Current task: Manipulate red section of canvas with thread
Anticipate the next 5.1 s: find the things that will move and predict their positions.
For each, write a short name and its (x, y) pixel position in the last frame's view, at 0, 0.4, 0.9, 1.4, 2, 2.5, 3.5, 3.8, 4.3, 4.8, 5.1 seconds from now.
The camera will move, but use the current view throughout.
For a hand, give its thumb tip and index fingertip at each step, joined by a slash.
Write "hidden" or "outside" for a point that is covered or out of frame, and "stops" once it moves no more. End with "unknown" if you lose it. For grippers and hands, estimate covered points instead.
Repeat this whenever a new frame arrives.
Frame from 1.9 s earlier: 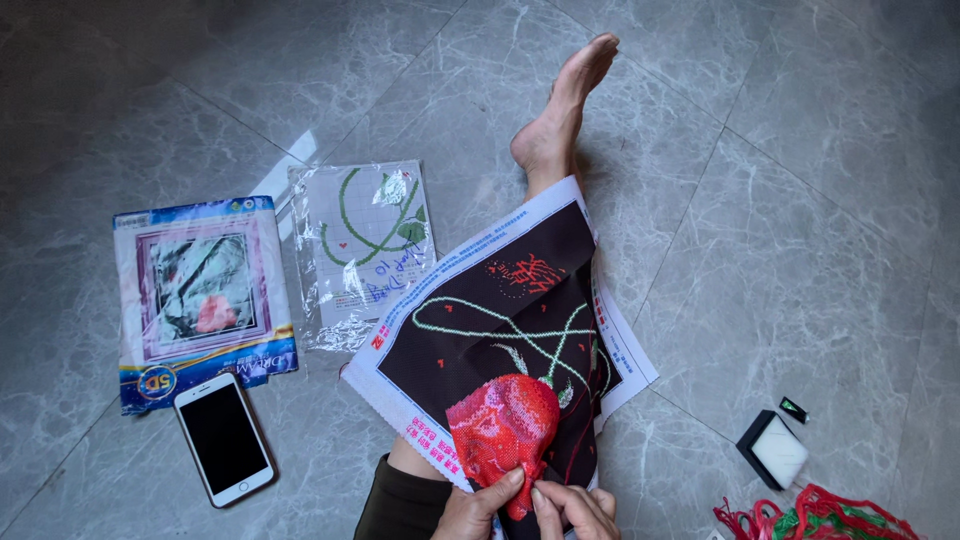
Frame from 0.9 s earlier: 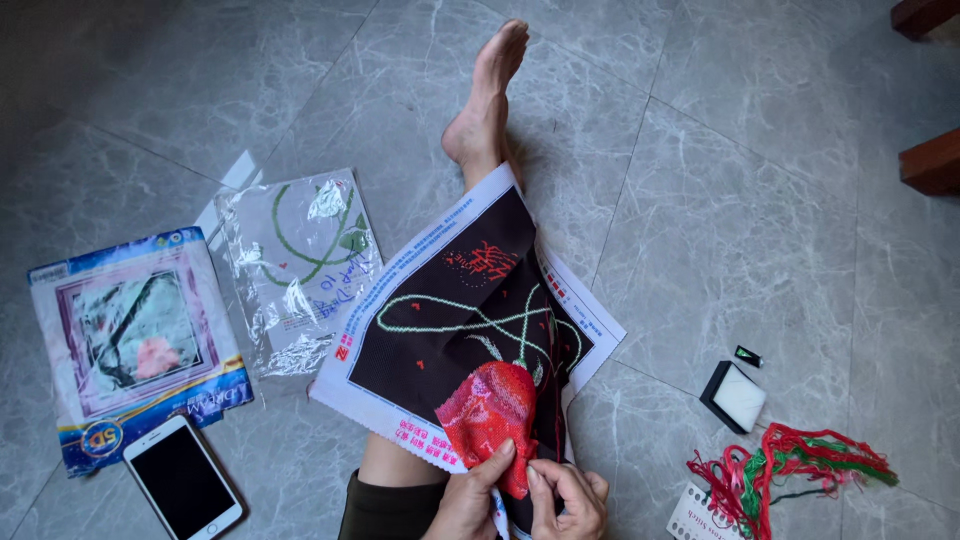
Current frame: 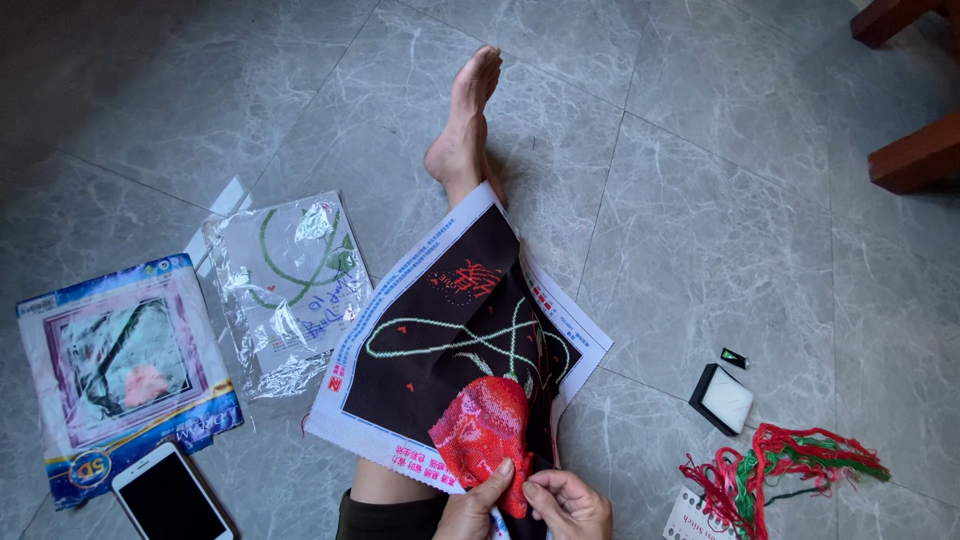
black cross-stitch canvas with red rose: (461, 363) (464, 367) (461, 366) (462, 366) (463, 366) (464, 366) (442, 345) (426, 326) stops
needle with red thread: (525, 482) (530, 484) (532, 482) (534, 481) (534, 480) (531, 478) (498, 428) (468, 390) stops
left hand: (512, 464)/(514, 446) (520, 470)/(519, 452) (520, 468)/(507, 443) (521, 467)/(515, 446) (521, 465)/(503, 439) (519, 461)/(501, 438) (483, 415)/(465, 399) (449, 378)/(429, 367) (447, 379)/(424, 364) (449, 380)/(426, 365) (452, 379)/(432, 364)
right hand: (526, 485)/(528, 483) (532, 487)/(533, 488) (537, 486)/(537, 485) (536, 484)/(537, 483) (537, 484)/(537, 482) (534, 483)/(533, 481) (502, 432)/(500, 431) (472, 393)/(470, 391) (473, 393)/(470, 391) (473, 394)/(473, 392) (477, 395)/(478, 391)

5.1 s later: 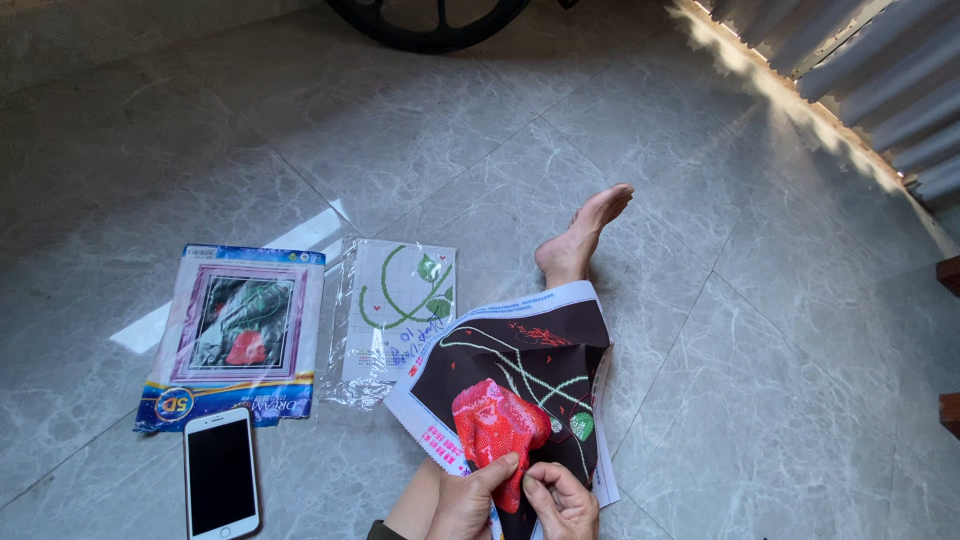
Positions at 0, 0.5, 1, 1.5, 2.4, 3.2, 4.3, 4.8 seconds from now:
needle with red thread: (525, 474) (526, 476) (526, 477) (526, 419) (730, 184) (491, 441) (480, 420) (550, 301)
left hand: (518, 454)/(499, 432) (517, 457)/(503, 438) (518, 459)/(500, 436) (517, 463)/(500, 428) (466, 463)/(457, 431) (463, 487)/(461, 440) (469, 503)/(462, 456) (466, 506)/(456, 456)
right hand: (525, 480)/(527, 477) (525, 484)/(526, 475) (525, 483)/(531, 476) (538, 431)/(525, 421) (776, 181)/(751, 180) (493, 437)/(493, 440) (483, 427)/(488, 430) (563, 293)/(560, 294)

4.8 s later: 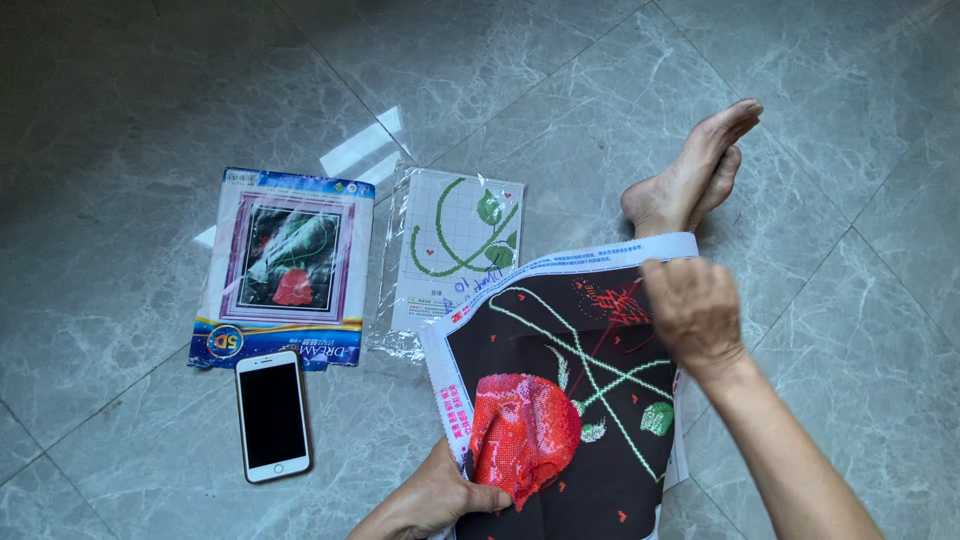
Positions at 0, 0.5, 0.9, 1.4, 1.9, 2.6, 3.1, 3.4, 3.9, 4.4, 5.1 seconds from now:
black cross-stitch canvas with red rose: (566, 387) (563, 388) (564, 390) (563, 396) (563, 399) (564, 403) stops
needle with red thread: (642, 276) (730, 250) (753, 259) (549, 431) (536, 465) (610, 516) (540, 538) (539, 532) stops
left hand: (515, 502)/(508, 436) (511, 506)/(506, 444) (512, 506)/(506, 443) (525, 506)/(514, 433) (527, 488)/(515, 434) (528, 496)/(511, 445) (528, 507)/(518, 469) (526, 505)/(518, 471) (526, 505)/(516, 469) (528, 506)/(520, 474) (531, 503)/(525, 469)
right hand: (663, 268)/(657, 267) (756, 224)/(752, 248) (793, 251)/(778, 259) (572, 441)/(557, 418) (540, 467)/(544, 468) (619, 526)/(609, 519) outside (539, 534)/(536, 538) stops

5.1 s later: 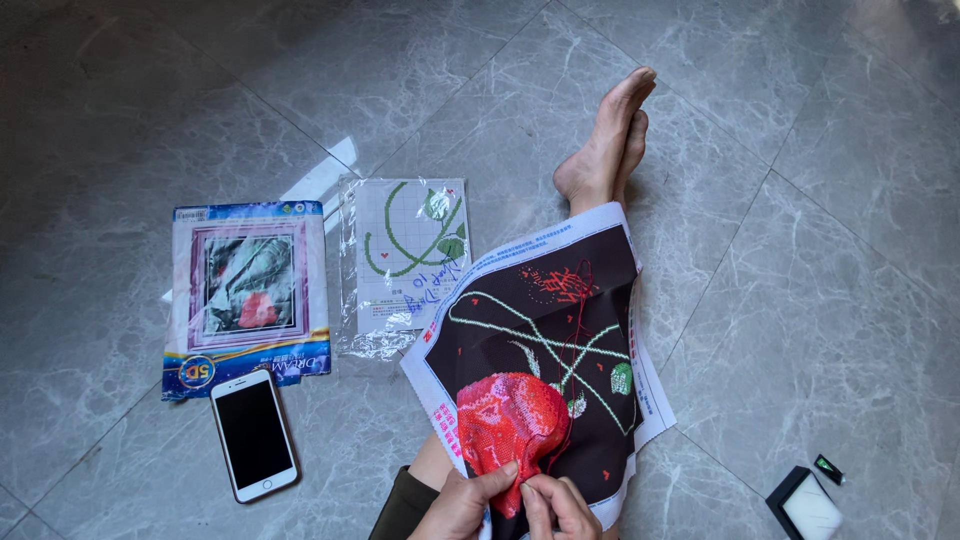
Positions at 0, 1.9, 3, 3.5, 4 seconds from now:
needle with red thread: (523, 480) (806, 136) (516, 351) (637, 179) (633, 214)
left hand: (515, 464)/(507, 437) (490, 442)/(483, 411) (495, 453)/(491, 415) stops
right hand: (525, 485)/(522, 486) (838, 26)/(816, 48) (529, 334)/(519, 332) (663, 169)/(654, 182) (656, 230)/(636, 210)

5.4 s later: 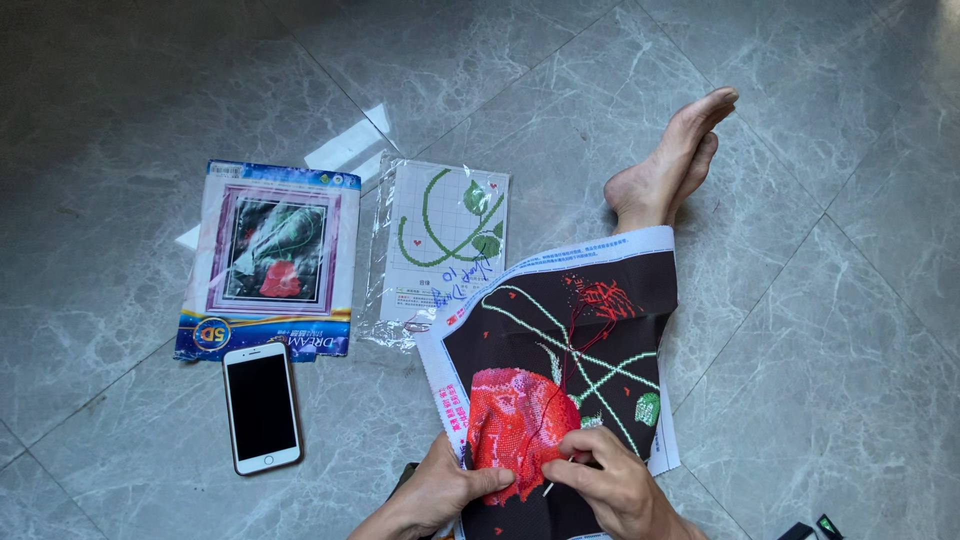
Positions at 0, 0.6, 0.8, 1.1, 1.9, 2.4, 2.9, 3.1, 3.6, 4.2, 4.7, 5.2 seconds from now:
needle with red thread: (549, 480) (522, 429) (520, 425) (523, 429) (519, 433) stops
left hand: (517, 474)/(512, 436) (510, 437)/(508, 402) (509, 432)/(507, 400) (507, 432)/(506, 400) (508, 435)/(507, 404) (507, 435)/(506, 401) (509, 433)/(505, 400) (508, 435)/(505, 398) (507, 435)/(505, 401) (507, 437)/(504, 409) (506, 436)/(503, 406) (510, 445)/(506, 410)
right hand: (567, 470)/(545, 466) (542, 425)/(523, 424) (542, 426)/(522, 424) (544, 433)/(523, 431) (540, 434)/(520, 434) (536, 435)/(520, 432) (533, 439)/(519, 432) (532, 441)/(519, 434) (530, 443)/(519, 437) (522, 447)/(515, 435) (530, 446)/(516, 434) (538, 446)/(516, 437)

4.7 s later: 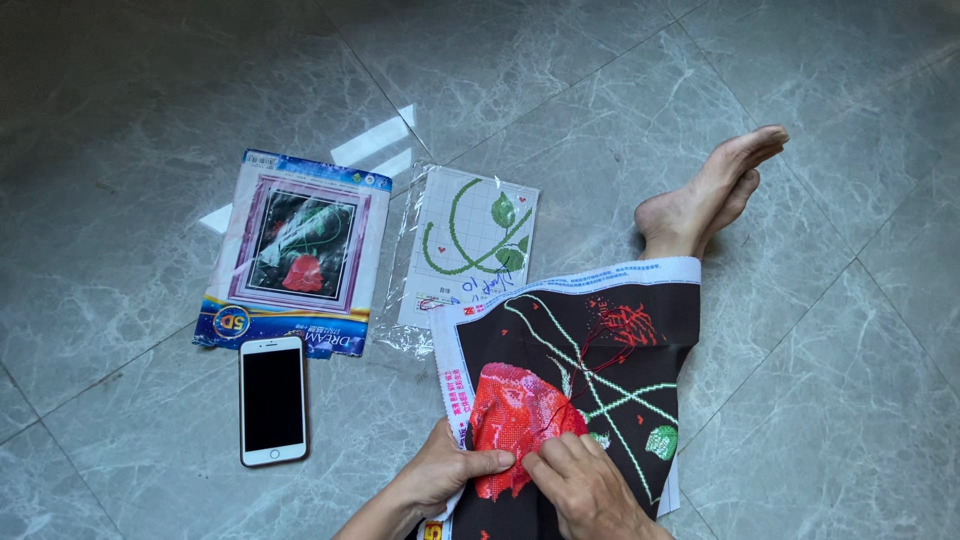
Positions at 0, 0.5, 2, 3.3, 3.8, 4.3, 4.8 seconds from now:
needle with red thread: (523, 459) (525, 460) (533, 470) (536, 472) (538, 474) stops
left hand: (517, 458)/(515, 426) (520, 467)/(518, 430) (525, 474)/(527, 430) (528, 472)/(529, 442) (529, 475)/(529, 446) stops
right hand: (540, 471)/(526, 456) (548, 472)/(526, 460) (557, 478)/(536, 469) (550, 480)/(539, 473) stops

